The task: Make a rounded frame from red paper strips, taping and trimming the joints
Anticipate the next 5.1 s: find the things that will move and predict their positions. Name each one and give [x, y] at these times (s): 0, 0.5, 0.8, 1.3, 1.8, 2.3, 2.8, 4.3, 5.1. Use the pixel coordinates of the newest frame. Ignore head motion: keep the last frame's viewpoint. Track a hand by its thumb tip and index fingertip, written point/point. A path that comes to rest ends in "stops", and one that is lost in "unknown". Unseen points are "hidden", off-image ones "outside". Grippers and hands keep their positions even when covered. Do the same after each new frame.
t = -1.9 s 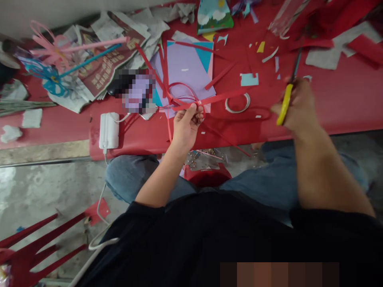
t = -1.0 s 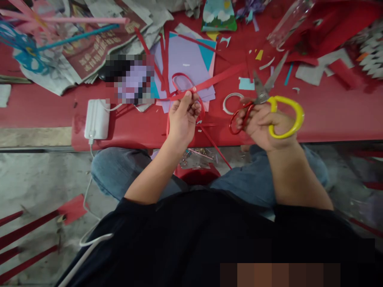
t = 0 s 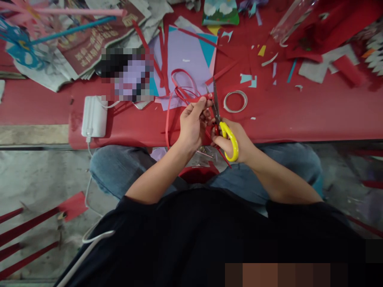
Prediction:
scissors with yellow and red handles: [220, 124] [220, 122] [219, 122] [220, 122] [252, 96] [251, 98] [254, 101] stops
left hand: [202, 96]/[206, 103] [205, 99]/[208, 105] [205, 99]/[209, 105] [207, 97]/[211, 106] [196, 100]/[198, 108] [183, 109]/[183, 116] [183, 112]/[183, 115] [193, 116]/[189, 109] [198, 119]/[191, 111]
right hand: [211, 139]/[214, 133] [211, 137]/[215, 134] [213, 138]/[216, 134] [211, 136]/[215, 133] [238, 108]/[246, 103] [248, 107]/[254, 102] [212, 128]/[211, 124] [206, 126]/[198, 123] [206, 127]/[198, 123]

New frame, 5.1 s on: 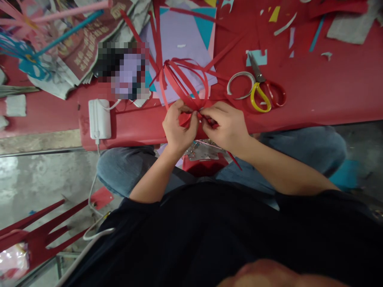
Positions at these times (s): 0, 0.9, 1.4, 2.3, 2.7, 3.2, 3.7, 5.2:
red paper strip frame: [186, 84] [188, 79] [186, 82] [172, 63] [176, 67] [181, 79] stops
left hand: [196, 112]/[188, 104] [199, 108]/[189, 106] [198, 112]/[180, 101] [183, 110]/[179, 99] [187, 109]/[186, 101] [193, 108]/[183, 98] [192, 109]/[187, 101] [192, 111]/[192, 109]
right hand: [206, 119]/[197, 116] [206, 118]/[198, 111] [205, 120]/[204, 111] [203, 107]/[215, 102] [198, 106]/[210, 103] [199, 106]/[209, 101] [208, 101]/[212, 103] [237, 95]/[240, 95]

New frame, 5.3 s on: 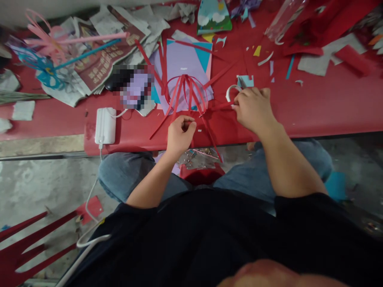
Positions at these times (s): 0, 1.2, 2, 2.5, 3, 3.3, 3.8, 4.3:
thin white tape roll: [236, 95] [208, 120] [211, 119] [210, 124] [210, 121] [209, 119] [228, 98] [230, 99]
left hand: [194, 123]/[194, 121] [198, 131]/[197, 126] [201, 129]/[200, 125] [201, 129]/[201, 128] [199, 126]/[197, 128] [199, 124]/[197, 125] [170, 109]/[170, 111] [192, 131]/[200, 116]
right hand: [232, 107]/[233, 106] [206, 127]/[203, 120] [205, 130]/[204, 128] [204, 131]/[206, 132] [201, 132]/[203, 133] [200, 129]/[202, 129] [220, 103]/[224, 104] [208, 123]/[214, 125]

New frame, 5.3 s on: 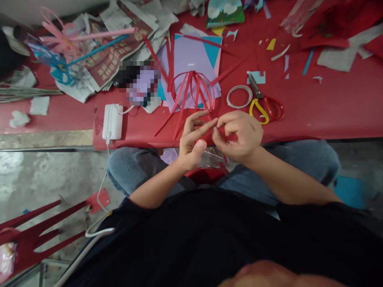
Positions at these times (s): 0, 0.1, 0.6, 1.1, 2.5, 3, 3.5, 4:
right hand: [215, 129]/[227, 137] [215, 129]/[228, 136] [215, 128]/[230, 138] [214, 129]/[232, 140] [213, 137]/[224, 145] [214, 134]/[234, 132] [213, 135]/[238, 128] [214, 137]/[240, 129]

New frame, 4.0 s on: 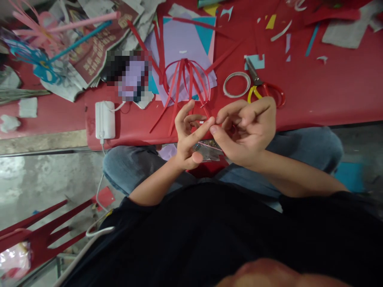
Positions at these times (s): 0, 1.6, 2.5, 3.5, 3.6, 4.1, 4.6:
right hand: [208, 131]/[235, 120] [215, 137]/[244, 150] [196, 151]/[203, 151] [203, 125]/[204, 124] [205, 124]/[203, 120] [209, 125]/[205, 119] [214, 118]/[210, 121]

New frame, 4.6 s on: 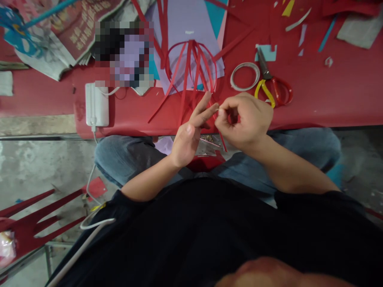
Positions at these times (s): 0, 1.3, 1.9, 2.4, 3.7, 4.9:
left hand: [189, 122]/[221, 107] [205, 130]/[213, 112] [204, 132]/[214, 115] [197, 102]/[191, 89] [196, 91]/[193, 86] [203, 98]/[195, 90]
right hand: [222, 110]/[218, 113] [215, 116]/[211, 114] [217, 118]/[215, 118] [239, 85]/[236, 88] [205, 107]/[223, 78] [208, 106]/[227, 76]

